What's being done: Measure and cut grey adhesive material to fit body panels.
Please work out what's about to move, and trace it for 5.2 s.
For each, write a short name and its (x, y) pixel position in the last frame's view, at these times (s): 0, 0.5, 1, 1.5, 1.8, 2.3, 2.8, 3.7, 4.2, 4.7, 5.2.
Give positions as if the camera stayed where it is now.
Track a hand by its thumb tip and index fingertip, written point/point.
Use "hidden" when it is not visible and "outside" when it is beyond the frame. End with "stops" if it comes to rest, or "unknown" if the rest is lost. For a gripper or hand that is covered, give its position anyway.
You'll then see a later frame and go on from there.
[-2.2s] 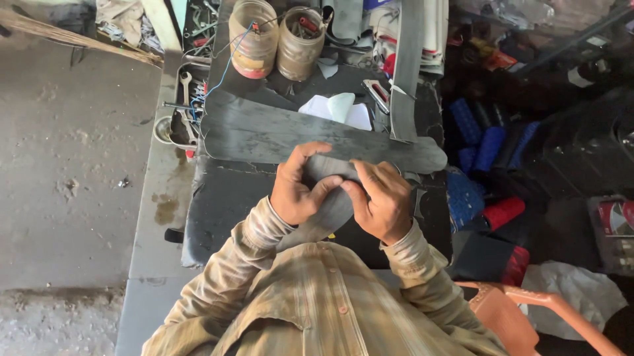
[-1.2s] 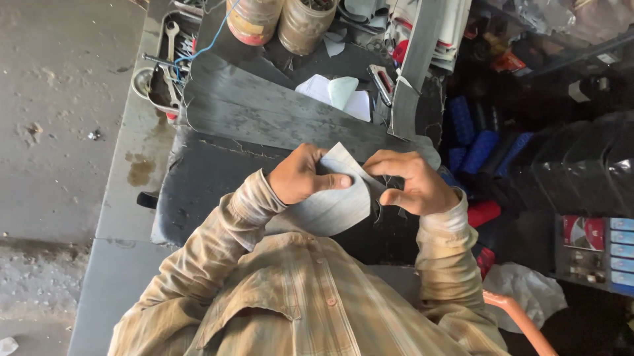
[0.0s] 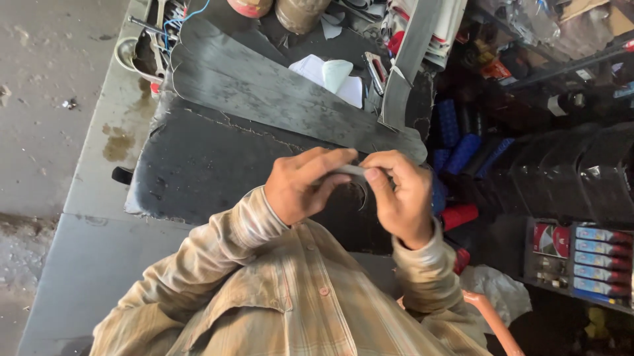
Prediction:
grey strip with rounded ends: (347, 173) (340, 205) (343, 207) (350, 208) (353, 207) (354, 215) (346, 209) (354, 227) (354, 235) (360, 203) (313, 149)
left hand: (346, 179)/(350, 147) (339, 196)/(337, 144) (339, 214)/(341, 168) (346, 222)/(346, 182) (352, 220)/(349, 187) (345, 213)/(346, 191) (330, 184)/(330, 188) (362, 206)/(349, 199) (369, 217)/(353, 207) (365, 197)/(353, 187) (304, 136)/(282, 155)
right hand: (364, 169)/(368, 165) (349, 191)/(356, 161) (352, 203)/(353, 169) (360, 211)/(358, 186) (362, 214)/(364, 193) (370, 219)/(367, 204) (386, 196)/(386, 194) (385, 216)/(395, 197) (377, 213)/(373, 197) (369, 134)/(360, 130) (300, 188)/(309, 186)

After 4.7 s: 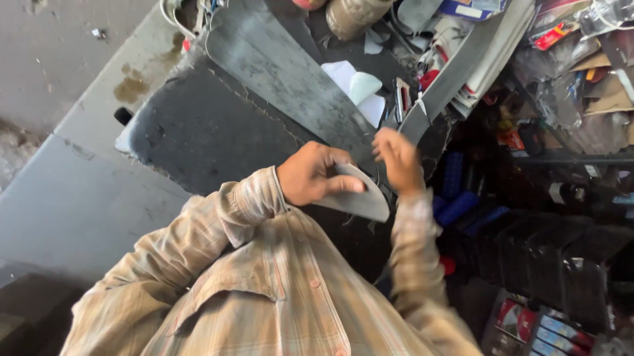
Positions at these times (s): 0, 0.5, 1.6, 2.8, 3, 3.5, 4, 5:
grey strip with rounded ends: (355, 200) (334, 138) (336, 149) (313, 155) (311, 152) (316, 153) (324, 157) (374, 218)
yellow utility knife: hidden (292, 187) (357, 158) hidden hidden hidden (379, 169) hidden
left hand: (361, 193)/(352, 182) (319, 122)/(292, 135) (313, 154)/(297, 152) (316, 130)/(290, 135) (326, 121)/(302, 131) (332, 123)/(311, 133) (333, 132)/(303, 135) (247, 151)/(247, 130)
right hand: (383, 140)/(376, 135) (300, 179)/(309, 180) (358, 168)/(361, 167) (391, 192)/(380, 196) (358, 174)/(347, 179) (368, 167)/(361, 172) (385, 171)/(376, 177) (450, 305)/(448, 291)

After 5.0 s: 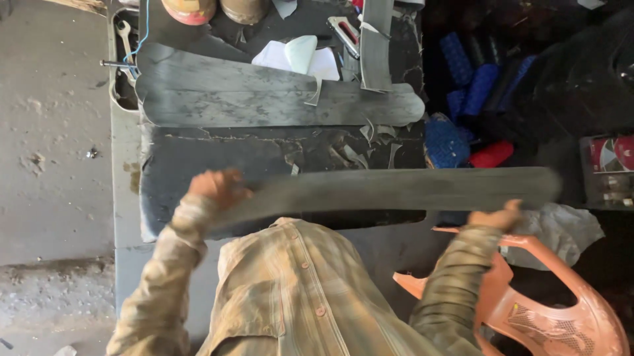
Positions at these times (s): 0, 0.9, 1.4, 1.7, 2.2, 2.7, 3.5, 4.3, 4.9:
grey strip with rounded ends: (371, 191) (291, 67) (304, 59) stops
grey strip with square ends: (375, 42) (375, 42) (375, 42) (376, 33) (337, 91) (294, 105) (272, 180) (275, 194) (273, 206)
yellow utility knife: hidden (326, 145) (326, 145) (326, 145) (326, 145) (326, 145) (326, 145) (328, 131) (307, 131)
curved grey offcut: (315, 93) (343, 35) hidden hidden hidden hidden hidden hidden hidden
left hand: (249, 194)/(239, 177) (320, 99)/(315, 95) (365, 136)/(361, 139) (371, 89)/(366, 105) (239, 193)/(236, 197) (176, 206)/(174, 209) (303, 175)/(283, 141) (276, 206)/(266, 184) (313, 163)/(302, 145)
right hand: (521, 199)/(511, 187) (361, 133)/(369, 128) (394, 161)/(398, 157) (396, 158)/(398, 159) (394, 161)/(393, 162) (332, 114)/(328, 119) (276, 190)/(276, 190) (332, 151)/(337, 144) (305, 132)/(308, 131)

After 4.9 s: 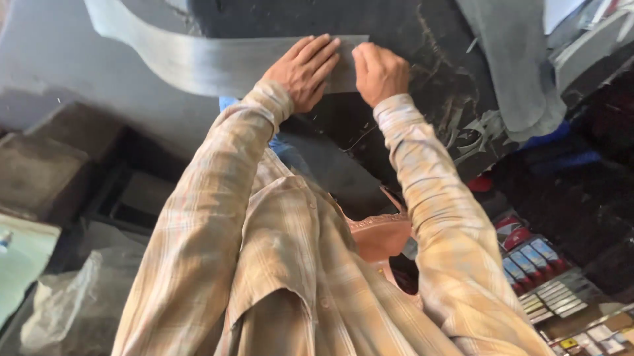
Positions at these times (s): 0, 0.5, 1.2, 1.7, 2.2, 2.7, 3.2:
grey strip with square ends: (233, 65) (235, 66) (231, 59) (226, 53) (237, 53) (252, 41) (240, 64)
yellow utility knife: (367, 77) (348, 57) (368, 61) (390, 88) (411, 113) (406, 135) (449, 126)
left hand: (324, 89)/(335, 55) (322, 88)/(337, 56) (326, 88)/(337, 56) (327, 81)/(340, 49) (336, 80)/(353, 49) (344, 86)/(363, 57) (340, 106)/(365, 79)
right hand: (357, 50)/(361, 53) (360, 50)/(364, 50) (372, 57)/(373, 54) (374, 67)/(378, 69) (368, 94)/(364, 102) (365, 105)/(357, 108) (395, 97)/(394, 99)

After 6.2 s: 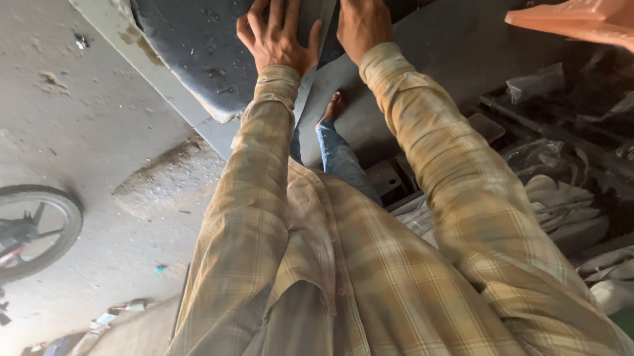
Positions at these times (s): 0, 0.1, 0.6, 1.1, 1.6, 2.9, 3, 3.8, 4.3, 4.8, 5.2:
grey strip with square ends: (311, 59) (312, 63) (313, 16) (313, 12) (356, 38) (350, 47) (361, 51) (370, 52) (371, 46) (366, 55) (373, 55)
yellow utility knife: hidden hidden (337, 10) (354, 2) hidden hidden hidden hidden hidden hidden hidden
left hand: (316, 22)/outside (316, 23)/outside (318, 29)/outside (326, 36)/outside (357, 7)/(346, 1) (343, 7)/outside (349, 11)/(351, 11) (367, 26)/(359, 36) (382, 56)/(374, 50) (379, 56)/(374, 38) (386, 56)/(378, 32)
right hand: (342, 3)/outside (340, 5)/(341, 0) (337, 17)/(339, 22) (358, 9)/(359, 2) outside (375, 9)/outside (372, 10)/outside (372, 7)/outside (385, 30)/outside (375, 40)/outside (385, 29)/(368, 5)

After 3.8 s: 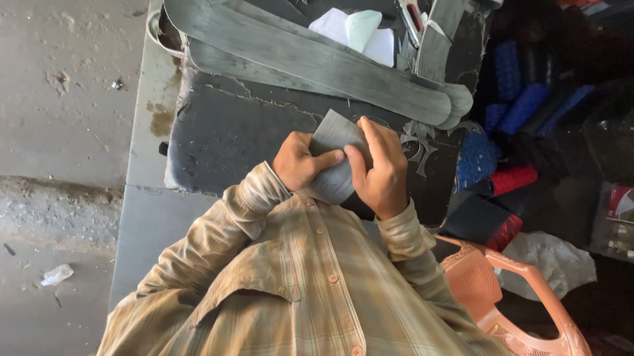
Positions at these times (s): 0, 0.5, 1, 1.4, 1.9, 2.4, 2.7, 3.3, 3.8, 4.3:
grey strip with square ends: (335, 166) (339, 162) (336, 162) (336, 167) (345, 157) (338, 157) (343, 163) (348, 147) (347, 145) (355, 146)
left hand: (339, 158)/(330, 163) (340, 168)/(335, 169) (339, 167)/(340, 163) (341, 171)/(342, 163) (349, 166)/(341, 126) (345, 175)/(327, 133) (348, 173)/(339, 145) (351, 165)/(339, 161) (353, 151)/(337, 156) (351, 153)/(339, 154)
right hand: (350, 147)/(362, 125) (349, 158)/(357, 131) (345, 156)/(348, 133) (349, 159)/(348, 146) (355, 148)/(357, 130) (345, 161)/(338, 130) (343, 160)/(342, 145) (338, 147)/(347, 137) (338, 122)/(359, 127) (364, 103)/(383, 121)

